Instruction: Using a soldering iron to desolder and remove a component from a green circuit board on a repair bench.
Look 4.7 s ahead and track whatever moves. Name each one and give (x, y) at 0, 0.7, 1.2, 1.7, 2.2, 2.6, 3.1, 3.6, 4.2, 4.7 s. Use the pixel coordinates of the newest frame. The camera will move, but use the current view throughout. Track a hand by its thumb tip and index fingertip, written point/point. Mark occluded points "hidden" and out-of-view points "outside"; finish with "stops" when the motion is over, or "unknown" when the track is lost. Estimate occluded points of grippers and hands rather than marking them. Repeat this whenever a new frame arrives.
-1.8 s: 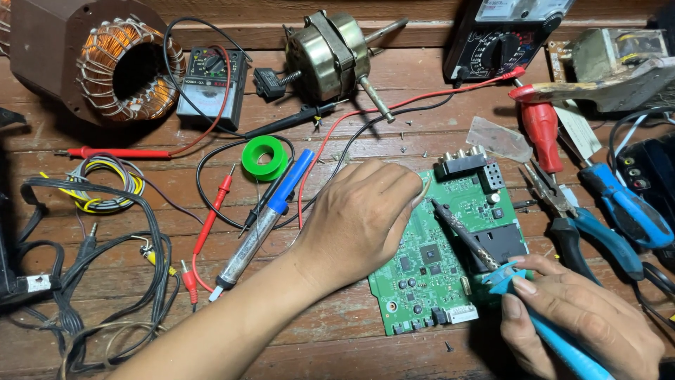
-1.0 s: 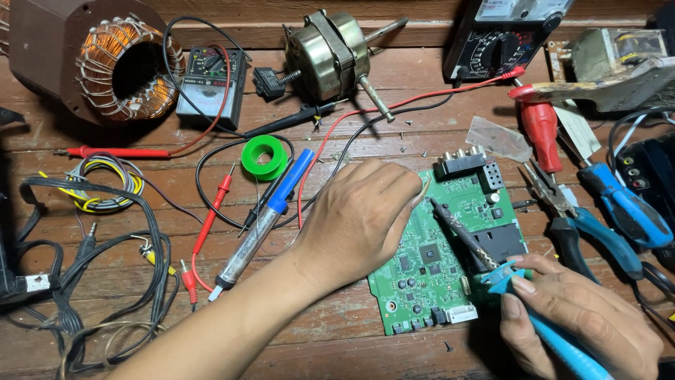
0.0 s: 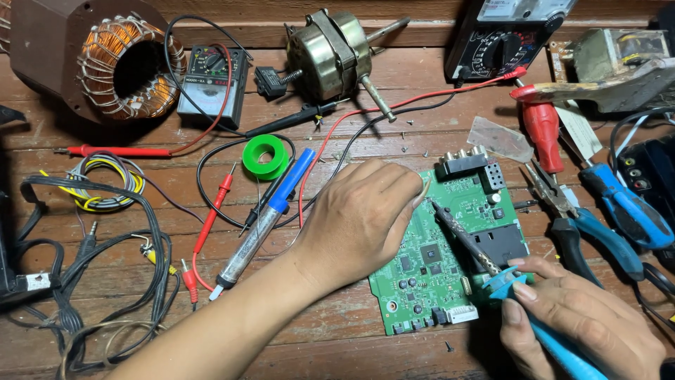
blue-handled soldering iron: (504, 283) (502, 279) (503, 278) (498, 281) (494, 283) (494, 284) (486, 286) (488, 282) (477, 283) (482, 285)
right hand: (506, 303)/(517, 281) (507, 296)/(519, 279) (507, 293)/(518, 277) (502, 305)/(511, 280) (490, 302)/(502, 283) (492, 303)/(500, 282) (480, 310)/(486, 290) (485, 301)/(487, 275) (505, 360)/(480, 287) (472, 314)/(477, 290)

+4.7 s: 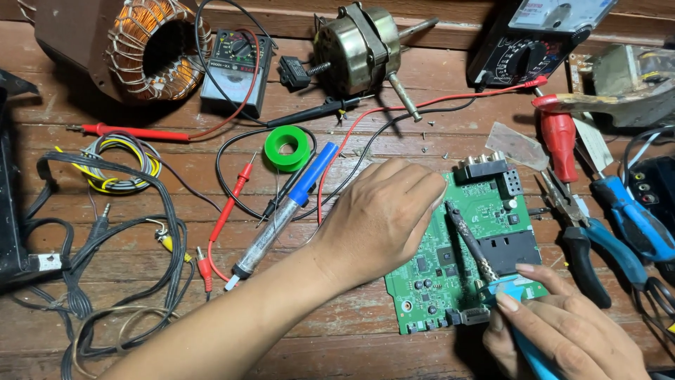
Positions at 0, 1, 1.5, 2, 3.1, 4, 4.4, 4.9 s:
blue-handled soldering iron: (501, 289) (503, 291) (504, 293) (502, 293) (503, 295) (501, 291) (503, 294) (535, 289)
left hand: (430, 200)/(429, 200) (425, 205)/(426, 205) (430, 202)/(428, 205) (432, 205)/(429, 203) (433, 199)/(432, 198) (436, 198)/(431, 198) (435, 199)/(430, 199) (393, 182)/(424, 182)
right hand: (488, 317)/(497, 294) (515, 359)/(501, 297) (497, 316)/(500, 294) (498, 326)/(498, 297) (500, 331)/(498, 300) (491, 321)/(498, 297) (495, 328)/(499, 296) (544, 316)/(538, 277)

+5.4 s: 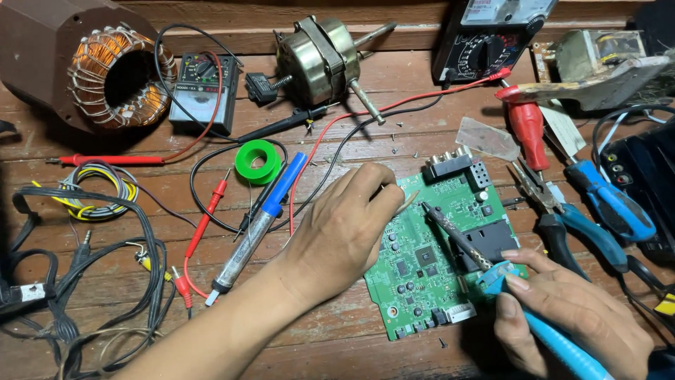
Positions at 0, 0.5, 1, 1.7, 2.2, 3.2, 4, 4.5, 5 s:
blue-handled soldering iron: (498, 277) (493, 276) (493, 275) (494, 276) (493, 276) (485, 280) (479, 285) (484, 281) (486, 280)
left hand: (389, 199)/(386, 203) (379, 203)/(395, 204) (376, 205)/(398, 206) (379, 205)/(396, 207) (382, 204)/(398, 204) (387, 199)/(389, 207) (384, 201)/(388, 208) (388, 200)/(389, 206) (382, 201)/(388, 206)
right hand: (505, 297)/(509, 270) (501, 293)/(505, 268) (504, 297)/(505, 265) (511, 300)/(506, 263) (508, 295)/(504, 262) (490, 299)/(493, 275) (473, 308)/(482, 289) (482, 303)/(488, 284) (487, 298)/(488, 279)

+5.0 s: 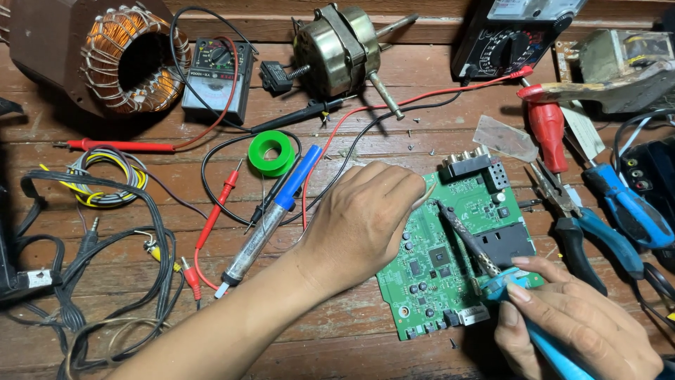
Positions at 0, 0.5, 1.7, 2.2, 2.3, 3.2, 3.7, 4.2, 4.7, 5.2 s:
right hand: (506, 301)/(509, 282) (504, 302)/(510, 286) (492, 307)/(498, 289) (499, 308)/(499, 286) (502, 310)/(507, 287) (502, 304)/(504, 285) (497, 306)/(503, 282) (495, 309)/(499, 290) (503, 312)/(507, 289) (501, 306)/(506, 286)

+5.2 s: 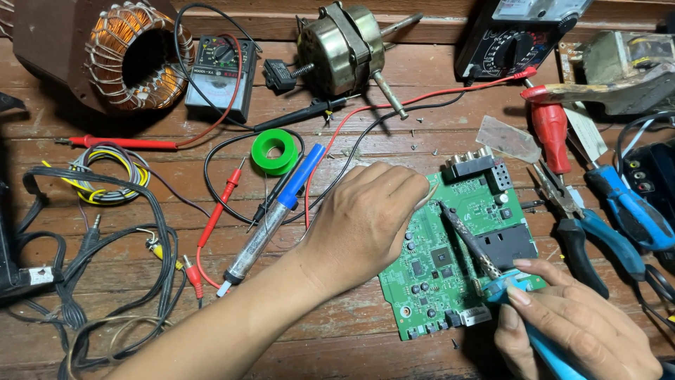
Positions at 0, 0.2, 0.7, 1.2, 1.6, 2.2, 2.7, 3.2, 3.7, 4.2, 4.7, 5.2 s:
blue-handled soldering iron: (505, 285) (507, 286) (500, 287) (500, 287) (504, 285) (506, 289) (499, 295) (500, 297) (509, 294) (512, 307) (512, 309) (517, 306)
right hand: (504, 306)/(509, 286) (511, 308)/(514, 289) (497, 308)/(503, 287) (497, 309)/(501, 288) (502, 308)/(509, 286) (506, 310)/(509, 289) (497, 313)/(498, 294) (496, 326)/(496, 295) (515, 315)/(510, 289) (525, 351)/(510, 308) (529, 350)/(510, 308) (531, 350)/(513, 306)

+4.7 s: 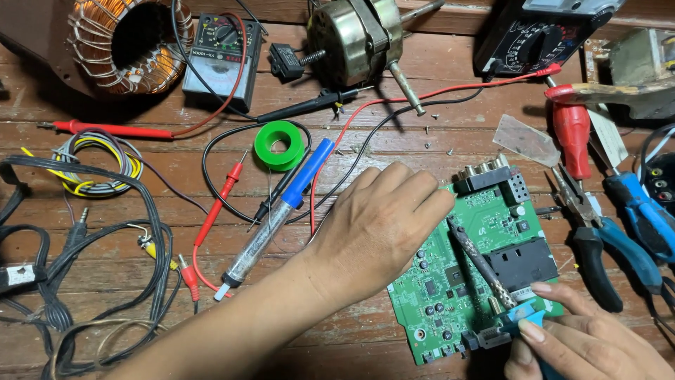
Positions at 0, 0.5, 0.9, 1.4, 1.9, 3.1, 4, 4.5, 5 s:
blue-handled soldering iron: (520, 318) (525, 315) (524, 315) (524, 318) (517, 313) (533, 315) (552, 301) (561, 308) (572, 306)
left hand: (418, 207)/(425, 217) (417, 204)/(425, 218) (413, 205)/(425, 218) (409, 207)/(425, 218) (409, 207)/(424, 218) (410, 208)/(424, 217) (411, 206)/(425, 219) (413, 208)/(423, 219) (396, 212)/(429, 213)
right hand: (535, 360)/(520, 318) (537, 359)/(522, 316) (537, 359)/(520, 314) (539, 365)/(524, 317) (528, 353)/(516, 311) (537, 350)/(537, 309) (578, 319)/(558, 294) (585, 332)/(573, 304) (601, 332)/(591, 299)

